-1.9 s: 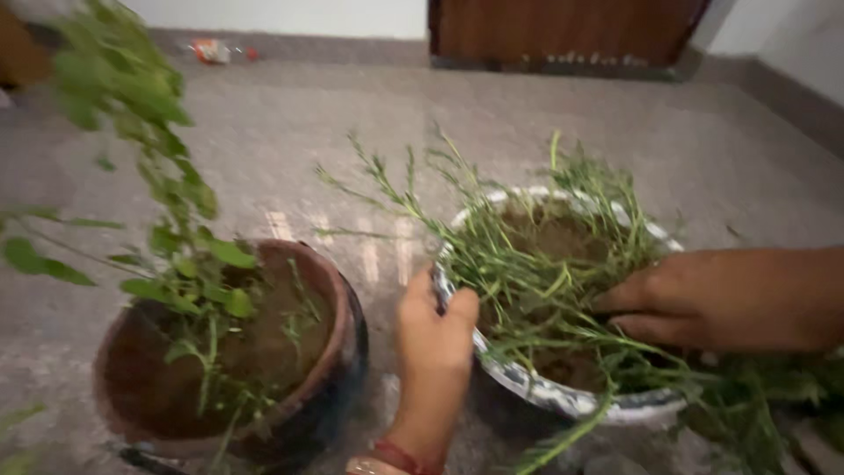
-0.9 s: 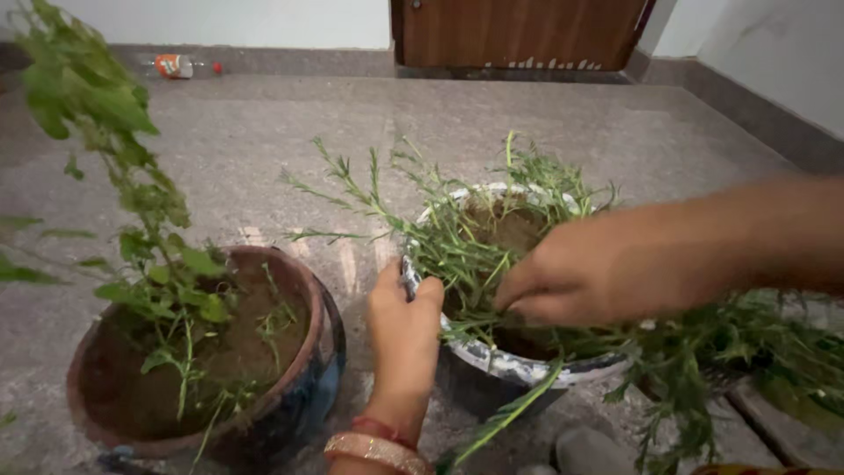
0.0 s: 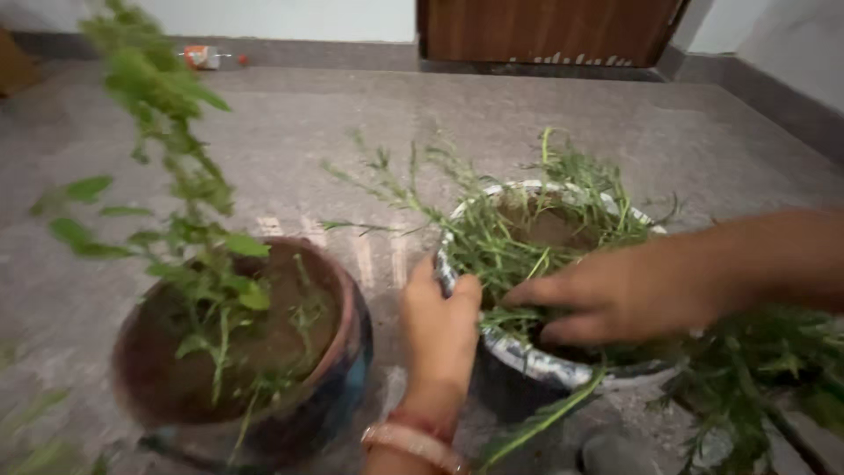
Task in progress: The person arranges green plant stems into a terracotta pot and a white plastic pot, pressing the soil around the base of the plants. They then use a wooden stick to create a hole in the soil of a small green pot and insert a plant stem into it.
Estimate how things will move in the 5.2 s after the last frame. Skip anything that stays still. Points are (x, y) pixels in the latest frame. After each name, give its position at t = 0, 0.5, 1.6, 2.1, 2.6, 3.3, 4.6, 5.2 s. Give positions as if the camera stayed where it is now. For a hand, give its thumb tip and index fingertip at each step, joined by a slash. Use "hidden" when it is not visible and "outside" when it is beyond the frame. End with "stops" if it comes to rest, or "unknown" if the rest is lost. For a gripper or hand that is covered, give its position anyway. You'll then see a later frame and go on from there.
left hand: (466, 278)/(459, 253) (470, 284)/(463, 267) (441, 272)/(410, 253) (558, 315)/(536, 267) outside (839, 433)/outside outside (708, 381)/(663, 324)
right hand: (540, 337)/(507, 301) (568, 326)/(526, 330) (519, 306)/(473, 300) (796, 91)/(660, 103) unknown

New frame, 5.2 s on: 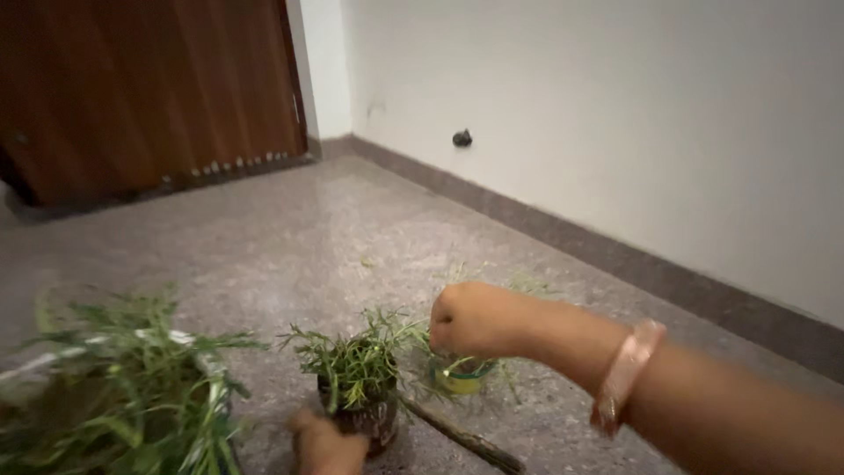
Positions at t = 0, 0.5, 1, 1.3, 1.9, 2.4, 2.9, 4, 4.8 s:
small dark patterned pot with plant: (359, 402) (372, 381) (376, 388) (374, 388) (380, 386) (384, 392) (393, 394) (376, 372) (385, 384)
left hand: (366, 432)/(323, 398) (392, 401)/(350, 357) (389, 400)/(347, 371) (398, 407)/(359, 383) (360, 391)/(329, 375) (360, 391)/(338, 373) (360, 403)/(347, 387) (366, 383)/(347, 370) (368, 382)/(357, 385)
right hand: (442, 337)/(453, 343) (454, 344)/(444, 349) (509, 355)/(510, 357) (503, 352)/(508, 344) (433, 391)/(423, 361) (417, 363)/(419, 346) (428, 351)/(427, 340) (406, 359)/(403, 360) (429, 372)/(428, 358)

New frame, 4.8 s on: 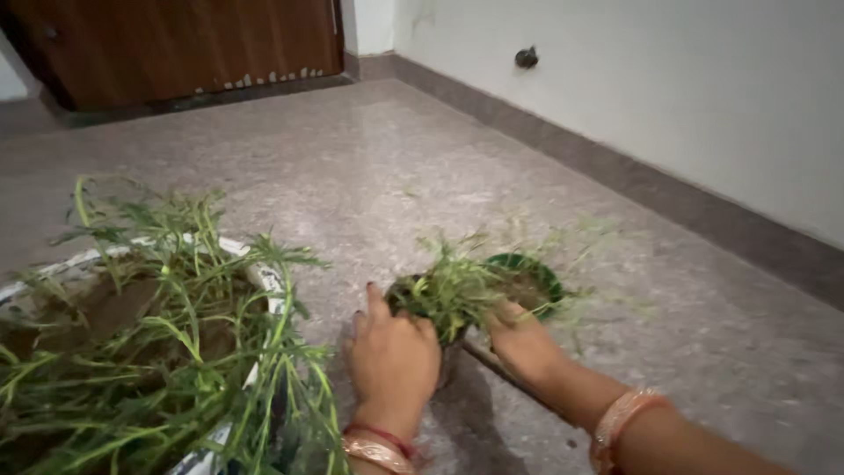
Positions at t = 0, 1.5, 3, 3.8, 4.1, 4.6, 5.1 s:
wooden stick: (504, 372) (629, 271) (335, 217) (367, 239) (391, 241) (401, 233) (413, 203)
small dark patterned pot with plant: (438, 323) (428, 300) stops
left hand: (420, 319)/(405, 321) (390, 309)/(371, 274) (383, 277)/(374, 258) (409, 278)/(392, 274) (405, 288)/(393, 282) (419, 277)/(410, 265) (415, 283)/(407, 275)
right hand: (482, 316)/(479, 301) (726, 242)/(702, 263) (419, 318)/(423, 297) (456, 320)/(436, 279) (384, 198)/(367, 126) (368, 77)/(386, 145) (404, 63)/(397, 118)

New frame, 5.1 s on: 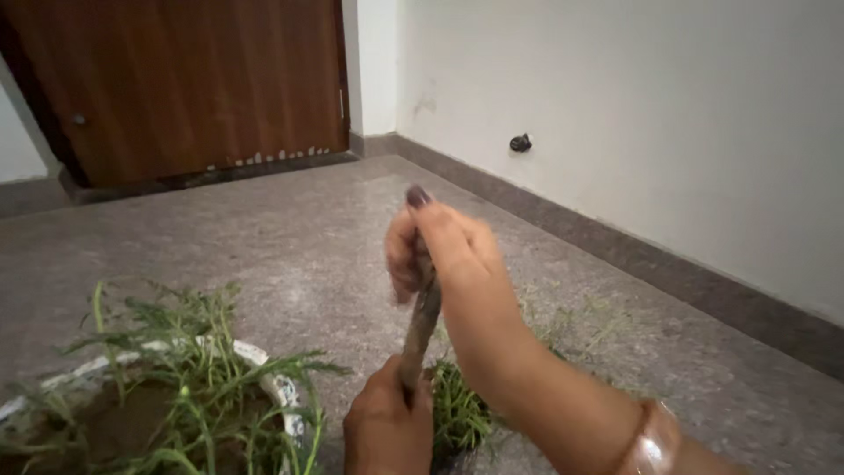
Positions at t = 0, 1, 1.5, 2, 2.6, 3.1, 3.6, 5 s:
wooden stick: (422, 317) (373, 307) (395, 358) (396, 361) (392, 351) (395, 328) stops
left hand: (421, 389)/(412, 378) (426, 351)/(412, 353) (419, 368)/(403, 370) (424, 379)/(414, 381) (424, 379)/(410, 378) (414, 381)/(405, 379) (414, 380)/(405, 387) (417, 375)/(407, 379)
right hand: (419, 196)/(412, 253) (421, 465)/(457, 408) (415, 470)/(459, 413) (422, 468)/(471, 412) (418, 464)/(468, 410) (424, 458)/(475, 405) (428, 465)/(479, 420) (425, 462)/(480, 414)

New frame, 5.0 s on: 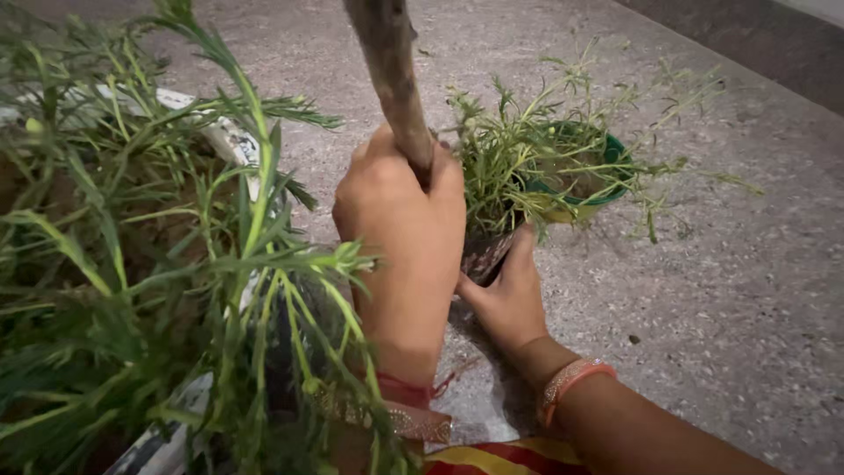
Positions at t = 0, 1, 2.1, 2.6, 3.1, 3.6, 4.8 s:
wooden stick: (396, 86) (384, 76) (386, 72) (386, 68) (390, 69) stops
left hand: (437, 155)/(422, 162) (429, 154)/(413, 157) (445, 163)/(425, 170) (450, 166)/(428, 172) (452, 165)/(431, 171) (445, 170)/(426, 175) (444, 167)/(421, 167)
right hand: (447, 268)/(513, 218) (443, 267)/(498, 224) (442, 270)/(495, 234) (441, 272)/(493, 236) (442, 272)/(495, 231) stops

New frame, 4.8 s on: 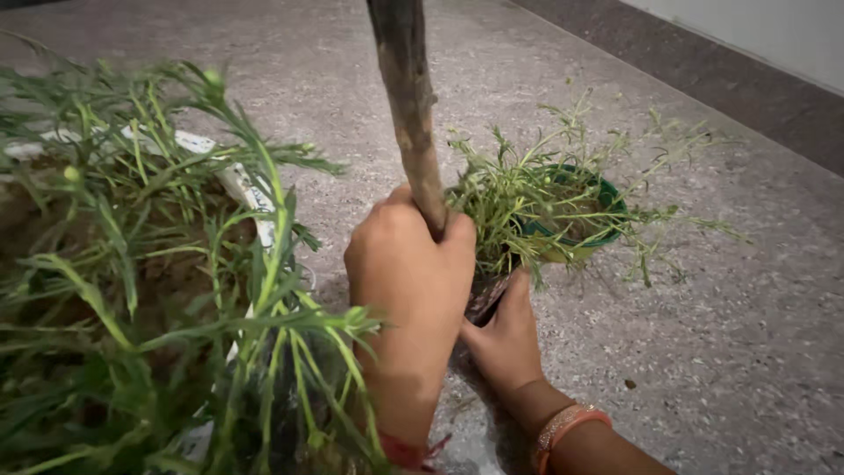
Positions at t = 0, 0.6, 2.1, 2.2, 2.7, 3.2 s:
wooden stick: (411, 116) (407, 114) (397, 108) (399, 106) (415, 100) (409, 98)

